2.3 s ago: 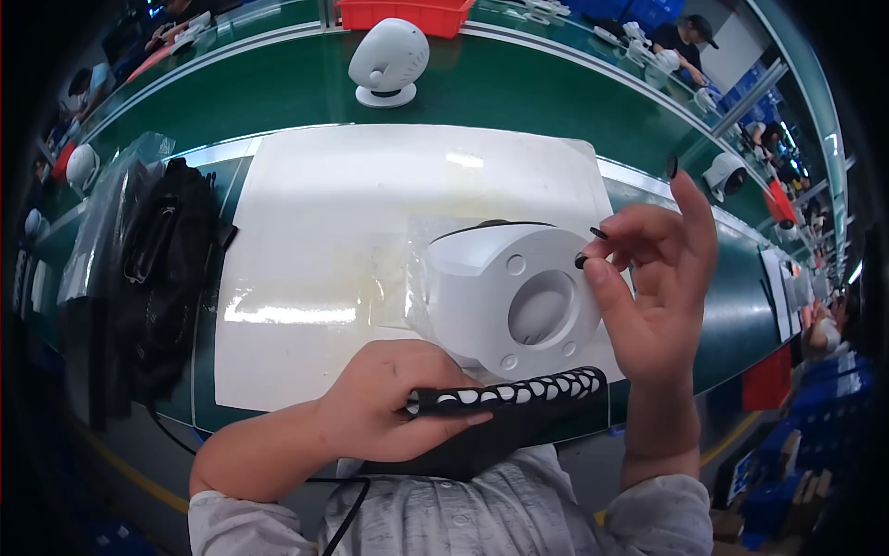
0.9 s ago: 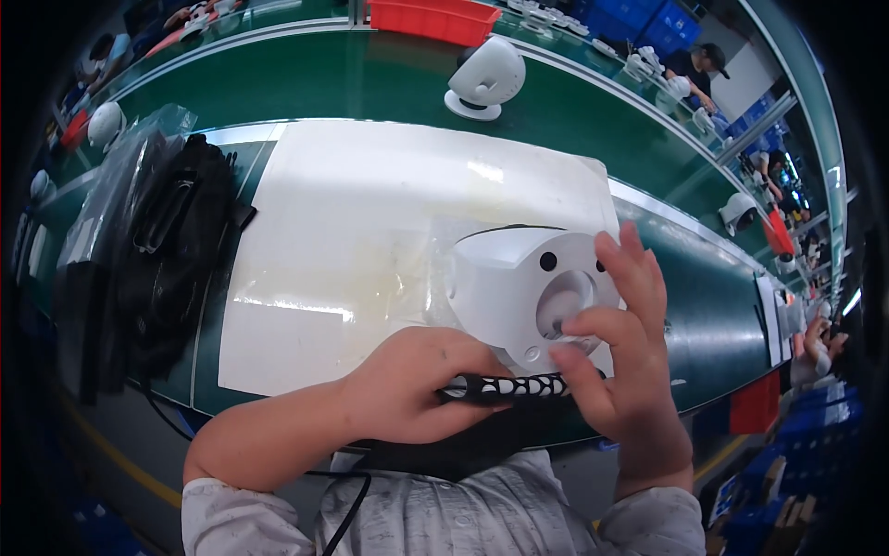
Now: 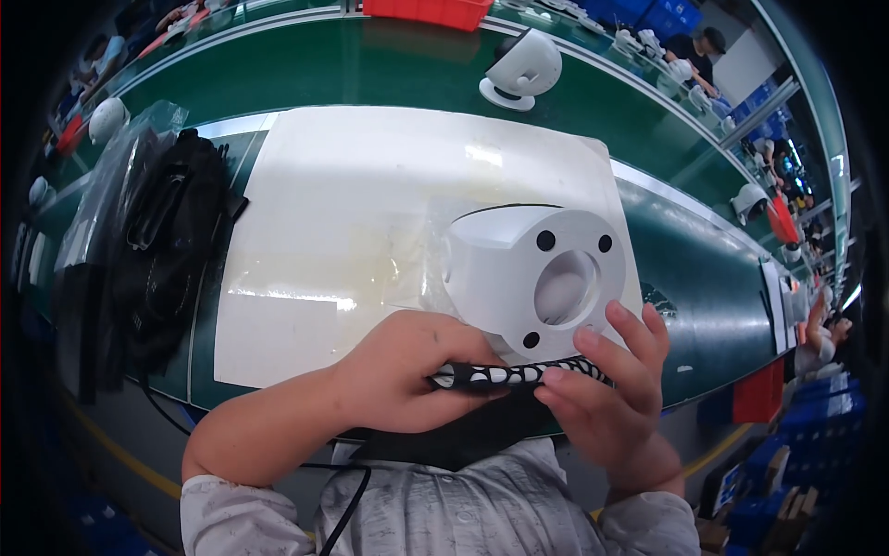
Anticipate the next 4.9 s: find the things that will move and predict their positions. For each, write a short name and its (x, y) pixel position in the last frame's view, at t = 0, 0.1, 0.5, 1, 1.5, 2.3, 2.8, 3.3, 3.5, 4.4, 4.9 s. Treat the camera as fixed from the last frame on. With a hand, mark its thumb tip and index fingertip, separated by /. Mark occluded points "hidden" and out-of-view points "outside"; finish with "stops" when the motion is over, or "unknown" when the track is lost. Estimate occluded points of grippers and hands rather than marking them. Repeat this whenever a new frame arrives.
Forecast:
white desk fan with black grille: (535, 282) (535, 282) (535, 282) (535, 282) (535, 282) (509, 267) (513, 57) (537, 70) stops
white desk fan with black grille: (524, 68) (524, 68) (524, 68) (524, 68) (524, 68) (524, 68) (524, 68) (633, 104) (620, 112) (511, 276) (511, 276)
sheet of black adhesive pads: (517, 381) (513, 377) (508, 376) (501, 369) (500, 364) (496, 367) (509, 386) (495, 381) (495, 379) (494, 376) (492, 367)
round black rubber pad: (545, 240) (545, 240) (545, 240) (545, 240) (545, 240) (508, 245) hidden hidden hidden hidden hidden
round black rubber pad: (531, 339) (531, 339) (531, 339) (531, 339) (531, 339) (500, 326) hidden hidden hidden hidden hidden
left hand: (487, 395)/(492, 374) (488, 394)/(482, 376) (485, 392)/(461, 375) (480, 384)/(459, 359) (477, 382)/(460, 355) (472, 380)/(454, 362) (475, 397)/(482, 376) (462, 396)/(475, 373) (466, 393)/(468, 376) (473, 385)/(455, 372) (471, 377)/(436, 374)
right hand: (548, 393)/(550, 375) (548, 392)/(545, 387) (569, 366)/(574, 370) (577, 345)/(585, 333) (572, 328)/(584, 322) (563, 243)/(559, 208) (499, 103)/(504, 96) (611, 134)/(622, 129) (625, 120)/(637, 115) (503, 384)/(512, 374) (510, 418)/(513, 423)

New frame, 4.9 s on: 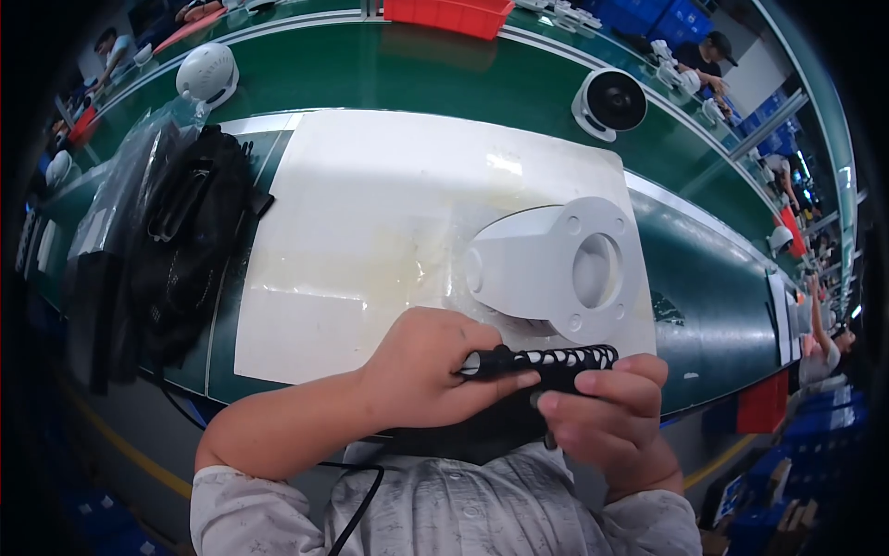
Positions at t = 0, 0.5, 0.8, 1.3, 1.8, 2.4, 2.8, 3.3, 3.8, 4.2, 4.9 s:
sheet of black adhesive pads: (535, 367) (541, 386) (553, 392) (553, 381) (550, 382) (542, 385) (537, 380) (533, 377) (537, 374) (546, 374) (548, 373)
round black rubber pad: hidden hidden (635, 222) (638, 228) (577, 258) (556, 242) stops
round black rubber pad: (550, 441) (773, 284) (706, 150) (741, 219) (591, 205) (581, 339) (576, 341) (568, 334) stops
left hand: (509, 382)/(474, 377) (513, 397)/(499, 376) (513, 405)/(517, 383) (511, 401)/(506, 379) (514, 402)/(507, 377) (507, 396)/(515, 372) (511, 394)/(503, 373) (518, 389)/(504, 370) (512, 389)/(521, 363) (508, 388)/(498, 366) (506, 394)/(488, 375)
right hand: (556, 421)/(564, 422) (608, 336)/(696, 259) (632, 232)/(694, 151) (640, 269)/(683, 195) (617, 266)/(601, 201) (599, 335)/(606, 329) (612, 358)/(604, 348) (619, 368)/(594, 339) (614, 359)/(588, 331) (632, 358)/(633, 335) (589, 388)/(604, 393)

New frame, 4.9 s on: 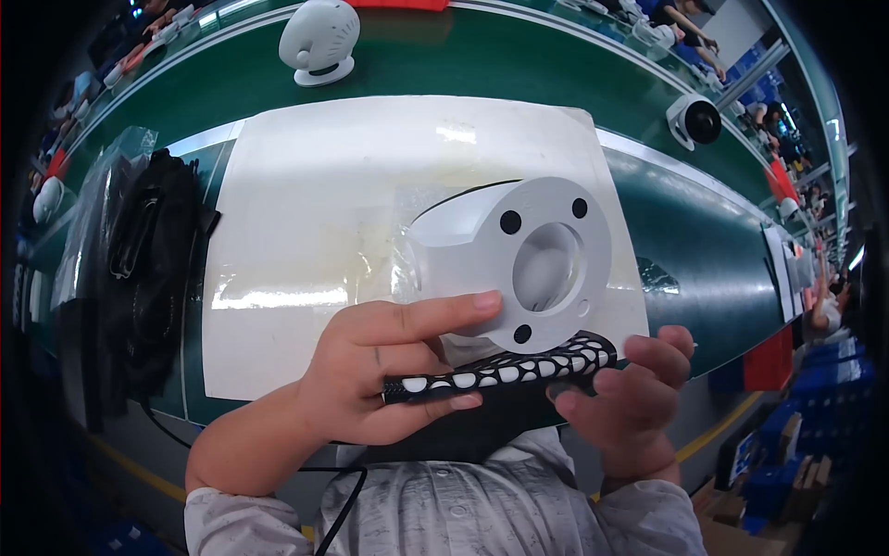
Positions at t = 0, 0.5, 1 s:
round black rubber pad: (556, 392) (579, 310) (578, 308)
right hand: (556, 384)/(571, 391) (582, 327)/(587, 307) (578, 314)/(586, 300)

